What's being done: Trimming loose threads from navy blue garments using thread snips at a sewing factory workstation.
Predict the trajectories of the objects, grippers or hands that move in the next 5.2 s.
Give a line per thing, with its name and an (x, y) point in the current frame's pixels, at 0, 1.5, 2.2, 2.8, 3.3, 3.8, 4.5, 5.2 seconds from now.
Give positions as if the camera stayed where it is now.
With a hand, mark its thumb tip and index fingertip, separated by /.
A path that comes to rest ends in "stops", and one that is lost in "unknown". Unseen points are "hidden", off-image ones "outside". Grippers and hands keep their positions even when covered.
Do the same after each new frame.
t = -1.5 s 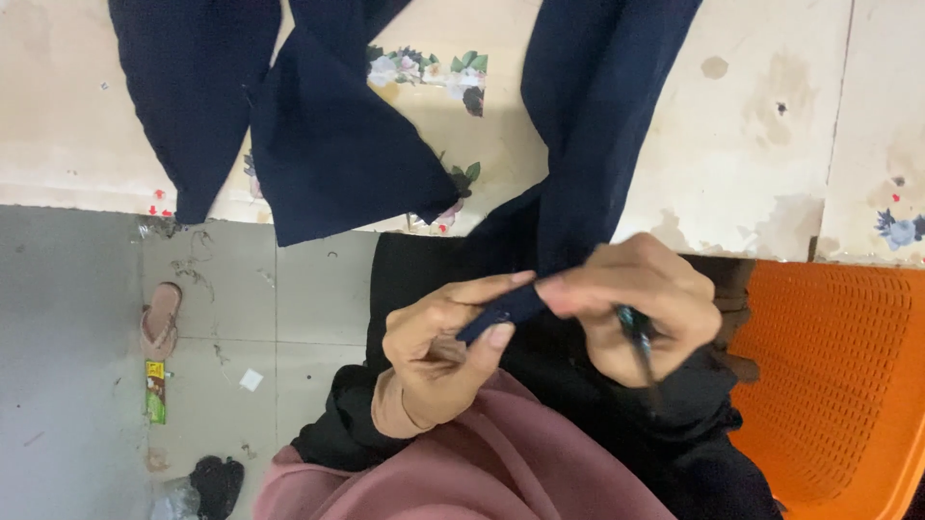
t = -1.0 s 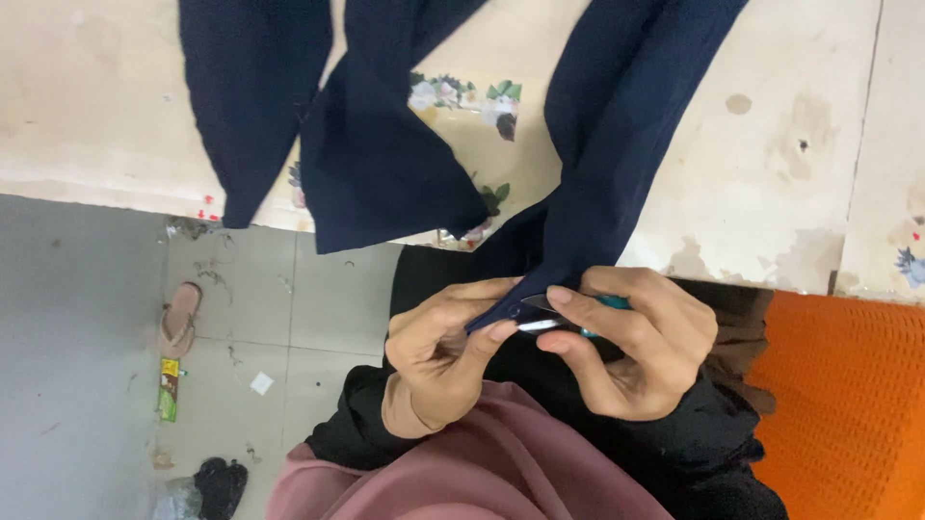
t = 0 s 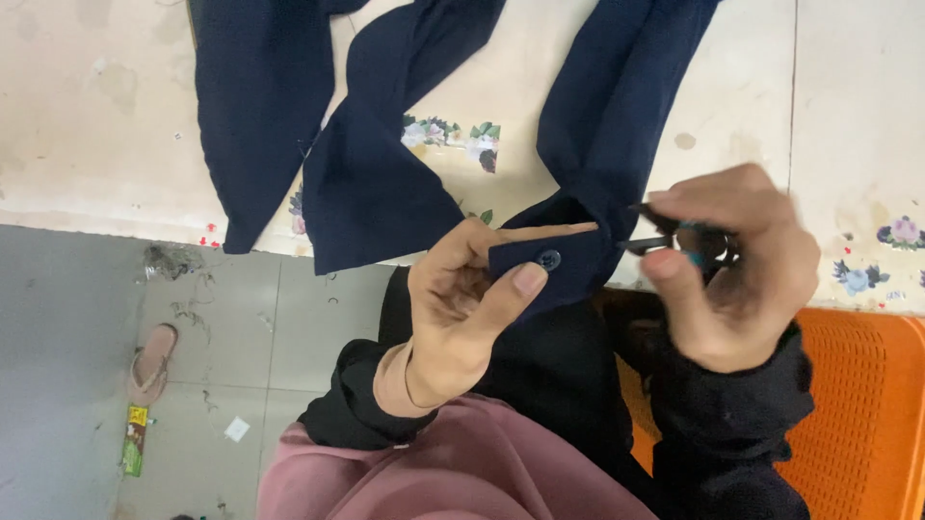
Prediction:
thread snips with teal handles: (679, 243) (801, 280) (785, 162) outside outside outside outside outside
navy blue shirt: (593, 123) (635, 80) outside outside outside outside outside outside
left hand: (539, 270)/(542, 261) (596, 254)/(591, 255) (687, 215)/(680, 181) outside outside outside outside outside
right hand: (658, 251)/(680, 205) (731, 233)/(722, 209) (757, 132)/(720, 87) outside outside outside outside outside

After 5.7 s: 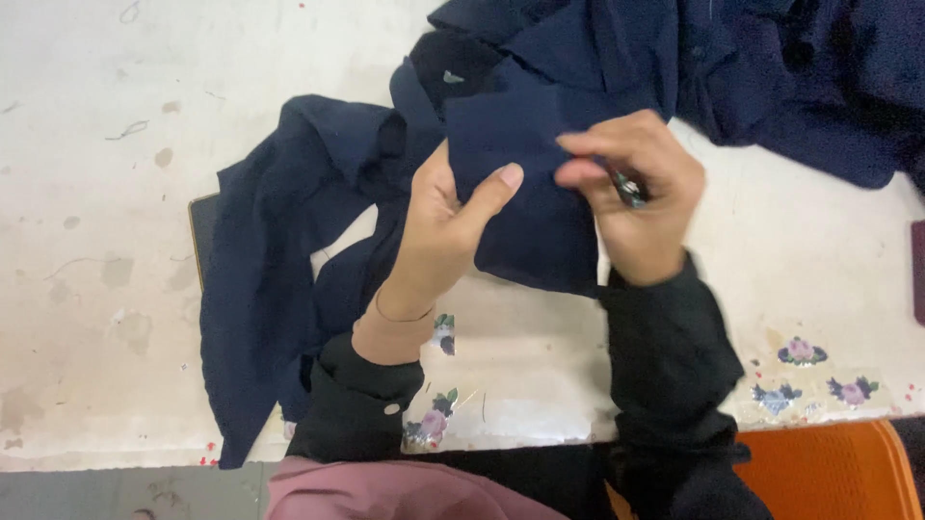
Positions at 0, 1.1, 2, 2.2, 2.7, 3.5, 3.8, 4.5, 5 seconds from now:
thread snips with teal handles: (627, 186) (656, 153) (699, 176) (696, 172) (693, 229) (673, 123) (696, 143) (710, 123) (689, 140)
navy blue shirt: (470, 144) (487, 132) (495, 135) (487, 134) (478, 116) (484, 115) (469, 148) (450, 125) (496, 124)
left hand: (510, 165)/(512, 130) (551, 187)/(512, 189) (551, 205)/(536, 226) (539, 191)/(549, 211) (526, 175)/(543, 162) (550, 197)/(539, 158) (542, 191)/(533, 104) (495, 121)/(521, 103) (571, 177)/(564, 177)
right hand: (571, 163)/(585, 132) (592, 130)/(600, 135) (630, 158)/(625, 177) (632, 144)/(628, 163) (634, 188)/(611, 205) (605, 126)/(621, 61) (628, 150)/(614, 128) (641, 111)/(631, 101) (622, 115)/(626, 112)

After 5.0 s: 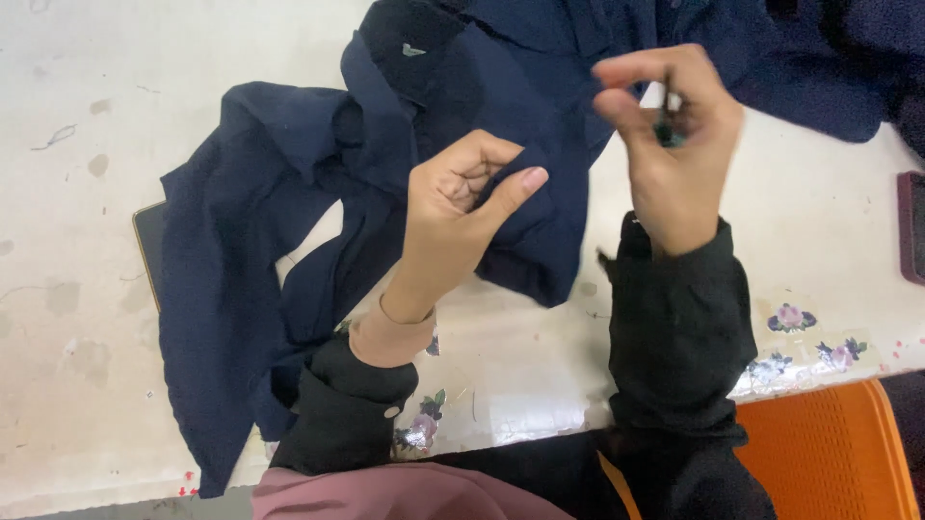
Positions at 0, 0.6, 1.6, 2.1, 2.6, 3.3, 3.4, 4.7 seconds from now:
thread snips with teal handles: (669, 123) (627, 150) (707, 134) (616, 167) (608, 107) (601, 138) (605, 140) (689, 179)
navy blue shirt: (448, 118) (449, 110) (445, 115) (431, 127) (423, 124) (415, 130) (412, 129) (436, 121)
left hand: (540, 175)/(531, 175) (522, 165)/(520, 154) (516, 148)/(499, 166) (525, 162)/(519, 145) (533, 113)/(538, 105) (535, 137)/(554, 150) (536, 136)/(549, 155) (530, 182)/(523, 213)
right hand: (593, 97)/(598, 94) (623, 99)/(617, 128) (615, 106)/(612, 91) (544, 137)/(540, 134) (551, 74)/(551, 94) (580, 151)/(580, 112) (583, 143)/(586, 122) (617, 130)/(617, 154)

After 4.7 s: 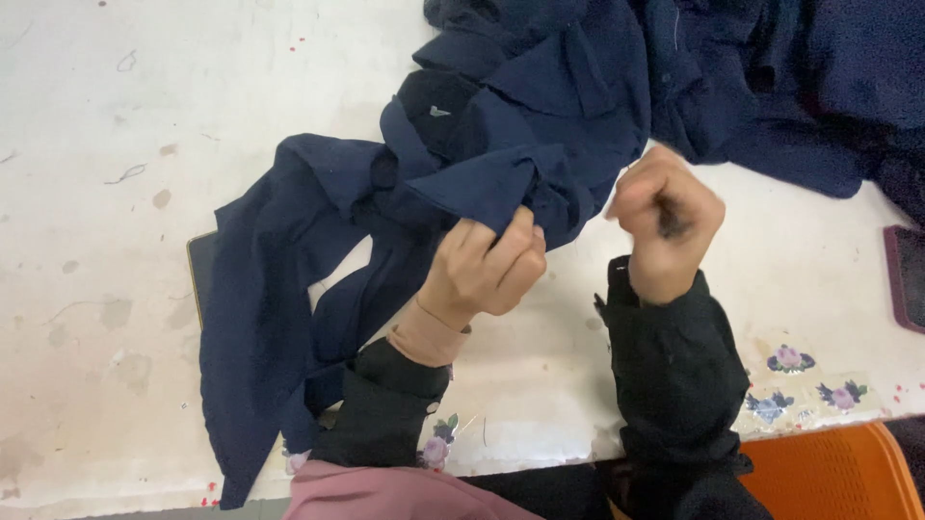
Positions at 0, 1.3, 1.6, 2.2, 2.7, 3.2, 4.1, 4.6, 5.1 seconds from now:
thread snips with teal handles: (669, 221) hidden (630, 190) (647, 240) (587, 383) (560, 388) (578, 316) (657, 233) (601, 242)
navy blue shirt: (462, 170) (505, 184) (493, 192) (463, 185) (428, 211) (422, 228) (428, 232) (452, 180) (438, 195)
left hand: (538, 220)/(532, 246) (492, 184)/(499, 161) (476, 169)/(467, 203) (514, 256)/(510, 196) (468, 316)/(447, 307) (486, 331)/(501, 319) (469, 293)/(461, 285) (540, 231)/(546, 238) (532, 217)/(522, 236)
right hand: (609, 181)/(610, 200) (529, 207)/(530, 206) (592, 168)/(619, 202) (603, 226)/(607, 220) (568, 349)/(550, 342) (547, 344)/(526, 344) (530, 302)/(541, 291) (603, 246)/(610, 239) (548, 235)/(547, 231)

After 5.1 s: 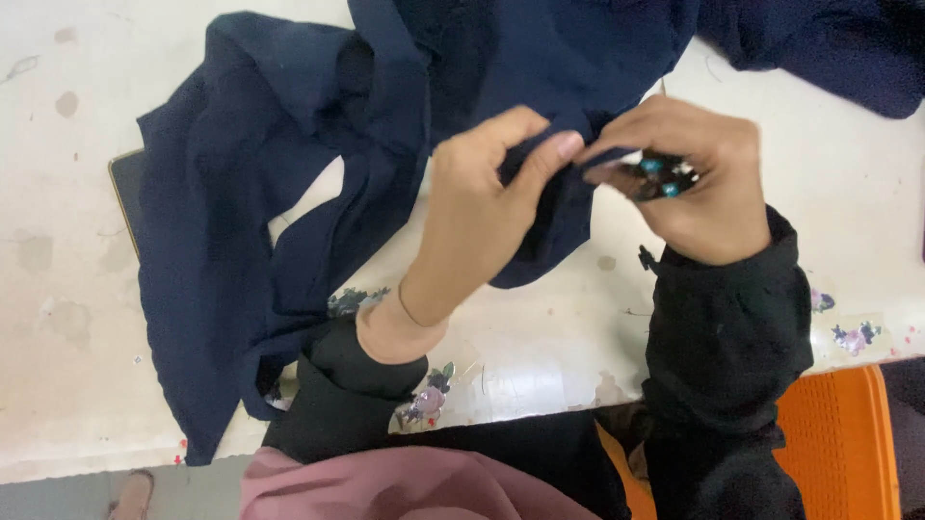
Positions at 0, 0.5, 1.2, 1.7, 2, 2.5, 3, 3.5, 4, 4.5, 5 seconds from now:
thread snips with teal handles: (661, 176) (676, 176) (702, 133) (779, 138) (768, 235) (792, 177) (768, 207) (733, 250) (773, 231) (854, 190) (789, 168)
navy blue shirt: (434, 101) (416, 110) (456, 85) (480, 81) (487, 81) (498, 86) (528, 93) (524, 94) (527, 98) (519, 78) (509, 86)
left hand: (572, 139)/(552, 165) (615, 178)/(589, 144) (605, 153)/(594, 122) (645, 199)/(626, 195) (642, 213)/(620, 216) (657, 239)/(625, 243) (663, 257)/(655, 261) (653, 260)/(665, 260) (655, 255)/(663, 258) (613, 184)/(577, 155) (579, 157)/(547, 213)
right hand: (584, 164)/(585, 159) (621, 124)/(617, 117) (640, 126)/(622, 145) (702, 110)/(719, 140) (670, 207)/(698, 161) (686, 161)/(686, 148) (722, 217)/(693, 136) (705, 251)/(688, 219) (762, 230)/(730, 200) (766, 173)/(757, 193) (705, 144)/(701, 160)

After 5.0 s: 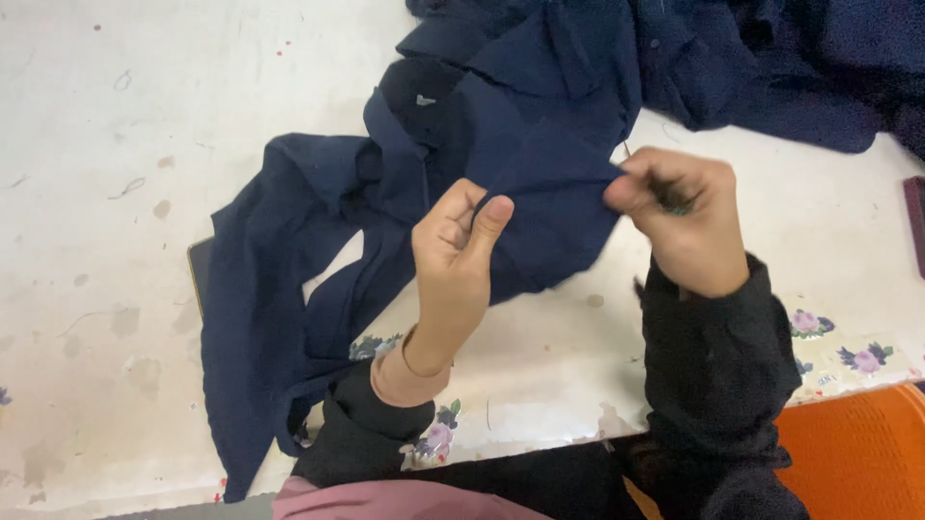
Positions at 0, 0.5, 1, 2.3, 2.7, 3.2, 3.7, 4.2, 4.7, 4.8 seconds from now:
thread snips with teal handles: (669, 195) (697, 170) (637, 229) (837, 180) (714, 236) (529, 319) (578, 249) (570, 244) (619, 156) (662, 148)
navy blue shirt: (455, 162) (449, 162) (451, 161) (470, 176) (442, 210) (426, 242) (457, 202) (445, 205) (453, 200) (446, 198)
left hand: (500, 199)/(489, 240) (423, 188)/(442, 225) (420, 195)/(436, 231) (437, 278)/(394, 273) (374, 394)/(328, 363) (425, 318)/(397, 289) (525, 302)/(499, 259) (490, 269)/(491, 261) (584, 240)/(623, 243) (556, 212)/(578, 198)
right hand: (606, 186)/(609, 197) (645, 134)/(606, 177) (579, 218)/(557, 175) (790, 152)/(750, 138) (723, 171)/(687, 133) (488, 328)/(483, 301) (533, 238)/(532, 225) (527, 241)/(533, 225) (555, 130)/(574, 122) (580, 121)/(596, 122)

